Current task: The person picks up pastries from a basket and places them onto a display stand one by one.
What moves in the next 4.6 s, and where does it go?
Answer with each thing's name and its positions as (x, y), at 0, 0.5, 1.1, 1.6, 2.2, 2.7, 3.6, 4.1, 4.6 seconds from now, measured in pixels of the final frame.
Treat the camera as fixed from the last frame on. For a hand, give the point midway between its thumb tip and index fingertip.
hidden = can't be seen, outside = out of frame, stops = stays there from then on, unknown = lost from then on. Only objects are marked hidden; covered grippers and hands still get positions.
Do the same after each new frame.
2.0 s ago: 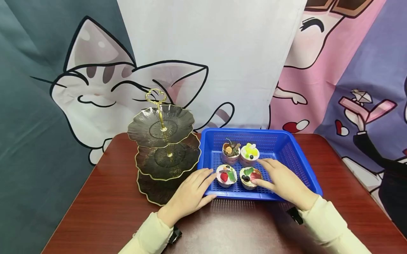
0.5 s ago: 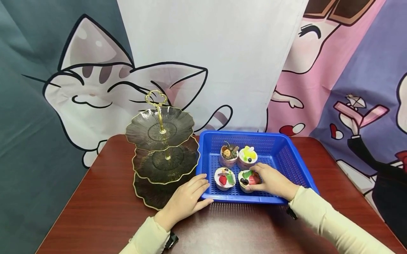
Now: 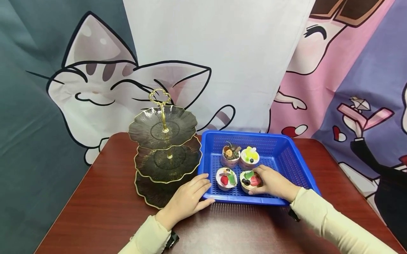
cupcake with strawberry slices and dark berries: (251, 181) (251, 181) (252, 181) (254, 176) (255, 175) (252, 164) (225, 157) (206, 155) (185, 158)
right hand: (250, 183) (251, 184) (254, 182) (255, 177) (257, 176) (252, 167) (225, 158) (206, 154) (187, 158)

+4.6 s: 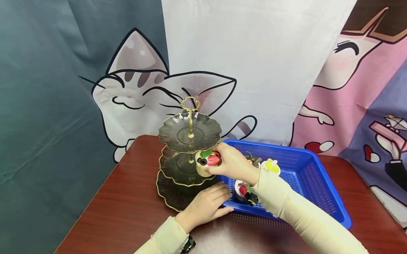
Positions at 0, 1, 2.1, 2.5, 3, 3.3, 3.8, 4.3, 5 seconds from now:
cupcake with strawberry slices and dark berries: (207, 162) (191, 165) stops
right hand: (209, 162) (189, 163) (189, 161) (191, 162) (210, 162) (224, 163) (236, 168) (244, 177) (249, 186)

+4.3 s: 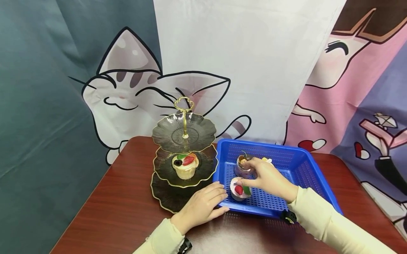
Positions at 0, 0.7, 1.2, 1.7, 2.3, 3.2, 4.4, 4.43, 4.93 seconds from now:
pink frosted cupcake with red berry and leaf: (240, 189) (240, 189) (240, 189) (240, 189) (240, 189) (241, 189) (244, 184) (244, 183) (242, 173)
right hand: (239, 176) (244, 185) (243, 190) (242, 191) (241, 192) (243, 191) (246, 185) (246, 184) (246, 175)

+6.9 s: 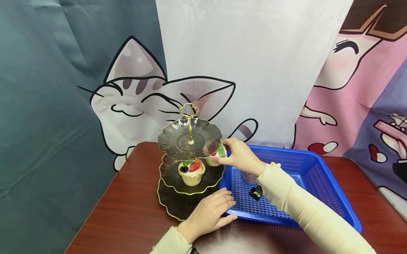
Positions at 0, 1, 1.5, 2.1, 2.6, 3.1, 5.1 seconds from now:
right hand: (216, 155) (210, 158) (210, 159) (210, 160) (212, 159) (216, 153) (246, 160)

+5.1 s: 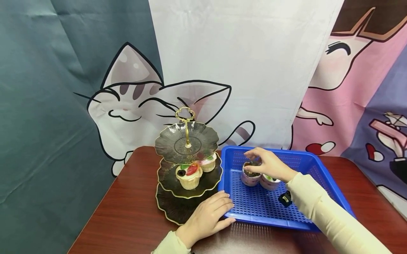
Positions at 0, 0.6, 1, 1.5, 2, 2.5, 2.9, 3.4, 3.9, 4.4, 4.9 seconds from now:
right hand: (244, 162) (247, 163) (249, 163) (252, 166) (252, 169) (252, 170) (252, 171) (253, 171) (253, 171) (254, 169) (253, 167)

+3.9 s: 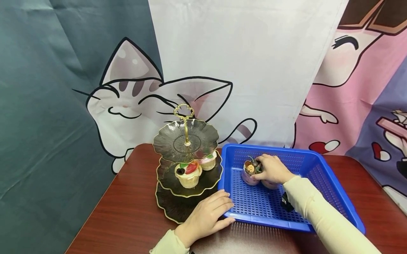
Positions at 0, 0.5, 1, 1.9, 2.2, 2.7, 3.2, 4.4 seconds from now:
chocolate dessert cup with cookie topping: (252, 171) (253, 170) (252, 169) (251, 164) (250, 161) (248, 156) (244, 148) (227, 116)
right hand: (254, 170) (255, 168) (254, 166) (253, 162) (252, 158) (251, 154) (248, 144) (232, 110)

